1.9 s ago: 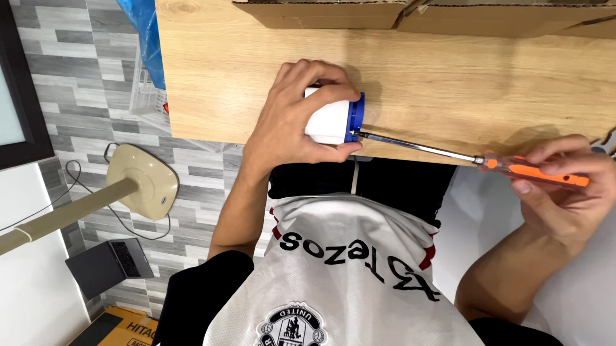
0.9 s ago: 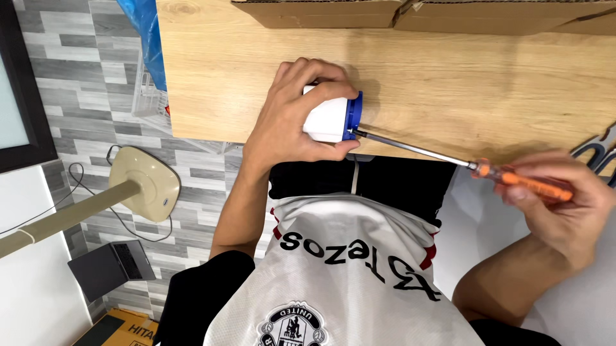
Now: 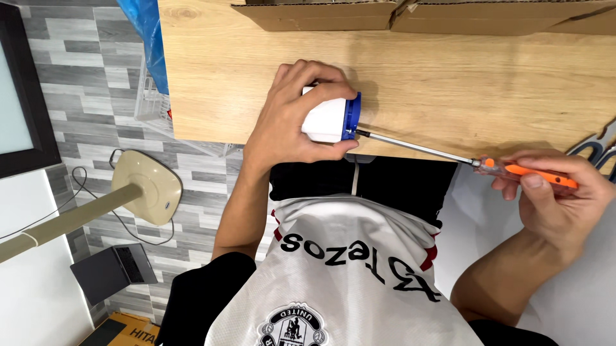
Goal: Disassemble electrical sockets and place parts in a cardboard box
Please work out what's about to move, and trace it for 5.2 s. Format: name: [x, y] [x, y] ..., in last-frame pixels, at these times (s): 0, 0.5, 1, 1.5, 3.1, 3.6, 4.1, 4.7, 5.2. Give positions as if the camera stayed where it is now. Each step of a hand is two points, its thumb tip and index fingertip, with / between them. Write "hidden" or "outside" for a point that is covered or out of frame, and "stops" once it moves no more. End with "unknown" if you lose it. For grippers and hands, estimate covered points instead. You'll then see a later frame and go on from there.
orange-handled screwdriver: [479, 163] [477, 166] [485, 177] [481, 164] [489, 160] [492, 152] [454, 120] [410, 76] [402, 67]
white socket housing: [323, 116] [324, 116] [324, 116] [325, 116] [324, 129] [322, 120] [330, 118] [323, 120] [310, 117]
blue socket face with flip lid: [352, 116] [353, 117] [352, 116] [353, 116] [353, 131] [353, 121] [358, 114] [351, 115] [341, 114]
left hand: [360, 142]/[354, 96] [361, 142]/[354, 96] [362, 142]/[354, 95] [361, 142]/[355, 96] [355, 122]/[353, 120] [310, 23]/outside [361, 150]/[354, 79] [354, 146]/[339, 85] [339, 139]/[320, 85]
right hand: [528, 176]/[527, 164] [526, 181]/[526, 167] [546, 199]/[537, 179] [513, 187]/[537, 167] [544, 178]/[534, 162] [547, 171]/[535, 160] [481, 142]/[506, 130] [436, 93]/[444, 85] [333, 152]/[345, 83]

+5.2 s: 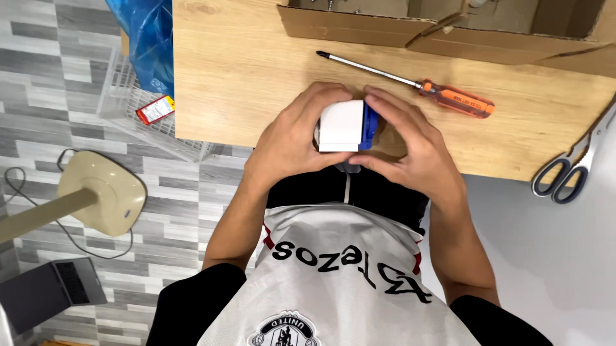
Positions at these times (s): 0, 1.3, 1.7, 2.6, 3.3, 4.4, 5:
white socket housing: [340, 126] [344, 122] [338, 127] [347, 121] [350, 120] [351, 91] [351, 91]
blue socket face with flip lid: [369, 125] [426, 133] [417, 132] [406, 132] [412, 144] [412, 147] [410, 150]
left hand: [360, 149]/[349, 96] [342, 138]/[341, 97] [348, 146]/[338, 109] [357, 152]/[337, 92] [356, 144]/[345, 100] [400, 159]/[401, 137] [399, 168]/[394, 135]
right hand: [351, 161]/[371, 97] [417, 166]/[439, 103] [407, 166]/[432, 115] [402, 168]/[417, 111] [439, 152]/[412, 119] [419, 167]/[412, 120] [425, 168]/[408, 127]

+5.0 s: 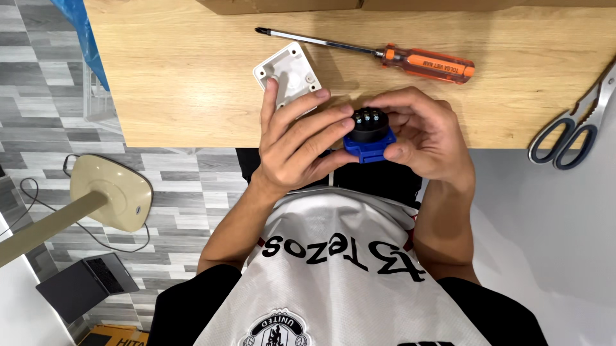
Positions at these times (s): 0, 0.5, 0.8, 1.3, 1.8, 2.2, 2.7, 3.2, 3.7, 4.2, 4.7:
blue socket face with flip lid: [369, 135] [368, 133] [366, 134] [367, 132] [366, 133] [371, 130] [373, 140] [376, 134] [375, 136] [371, 141] [373, 148]
left hand: [360, 156]/[351, 118] [359, 154]/[349, 119] [359, 156]/[350, 118] [358, 155]/[349, 118] [357, 154]/[348, 117] [370, 156]/[349, 120] [372, 156]/[355, 119] [368, 158]/[353, 113] [370, 195]/[366, 132] [394, 174]/[366, 125] [345, 127]/[349, 126]
right hand: [389, 153]/[371, 103] [387, 154]/[375, 95] [381, 157]/[370, 103] [381, 156]/[370, 114] [379, 167]/[380, 112] [375, 151]/[378, 106] [384, 151]/[380, 134] [369, 174]/[372, 100] [362, 182]/[373, 114] [362, 175]/[373, 114] [361, 184]/[362, 130]

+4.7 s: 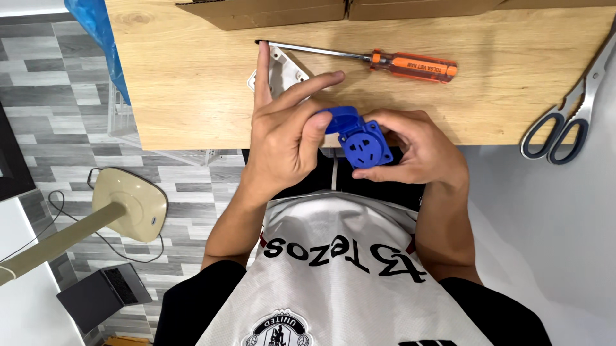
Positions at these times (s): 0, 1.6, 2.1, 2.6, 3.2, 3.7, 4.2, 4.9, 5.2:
white socket housing: [280, 79] [280, 79] [280, 79] [280, 79] [296, 94] [346, 183] hidden hidden hidden
blue socket face with flip lid: [362, 142] [347, 151] outside hidden hidden hidden hidden hidden hidden
left hand: [329, 118]/[338, 122] [349, 174]/[327, 143] [267, 32]/outside outside [320, 138]/[298, 68] [344, 281]/[298, 300] unknown
right hand: [356, 180]/[355, 129] [358, 160]/[361, 128] [351, 165]/[358, 136] [357, 160]/[359, 136] [337, 151]/[352, 95] [329, 261]/[372, 141] unknown

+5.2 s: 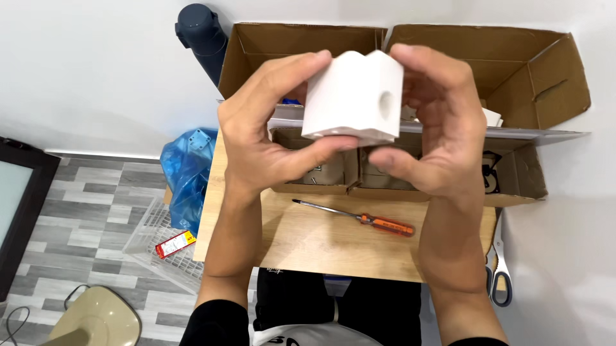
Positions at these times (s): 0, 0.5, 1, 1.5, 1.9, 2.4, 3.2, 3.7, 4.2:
white socket housing: [353, 97] [371, 106] [369, 117] [357, 135] [339, 115] [368, 128] [366, 147] [368, 162] [366, 160]
left hand: [359, 139]/[321, 56] [375, 155]/[339, 81] [365, 174]/[337, 74] [355, 139]/[349, 92] [317, 108]/[321, 77] [367, 157]/[353, 88] [357, 186]/[347, 104] [356, 203]/[347, 128] [354, 201]/[345, 130]
right hand: [375, 167]/[405, 53] [395, 124]/[400, 56] [384, 159]/[391, 86] [394, 130]/[364, 91] [332, 164]/[347, 93] [396, 136]/[368, 106] [422, 182]/[372, 109] [417, 200]/[372, 120] [408, 188]/[369, 121]

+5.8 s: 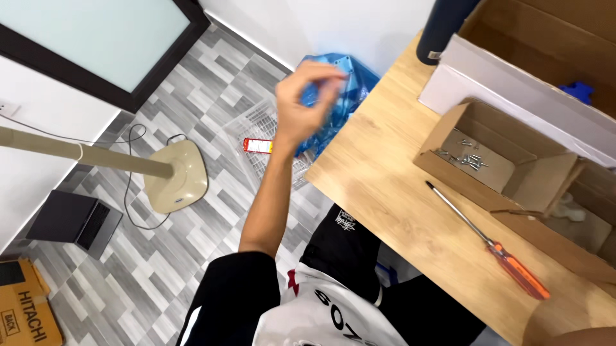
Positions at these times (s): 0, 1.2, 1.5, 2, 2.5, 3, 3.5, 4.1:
orange-handled screwdriver: [489, 242] [489, 242] [489, 242] [489, 242] [489, 242] [489, 242] [485, 239] [458, 283]
assembled white socket with blue lid: hidden hidden hidden [331, 110] [292, 137] [363, 185] [393, 195] [407, 196]
left hand: [349, 102]/[352, 93] [342, 122]/[341, 121] [342, 125]/[344, 122] [333, 110]/[332, 112] [276, 133]/[295, 124] [380, 211]/[375, 168] [403, 220]/[411, 190] [421, 216]/[421, 197]
right hand: [510, 213]/[520, 171] [325, 209]/[325, 207] [326, 209]/[327, 209] [330, 216]/[329, 214] [342, 224]/[340, 220] [403, 260]/[403, 248] [482, 260]/[503, 251] [471, 297]/[482, 288]

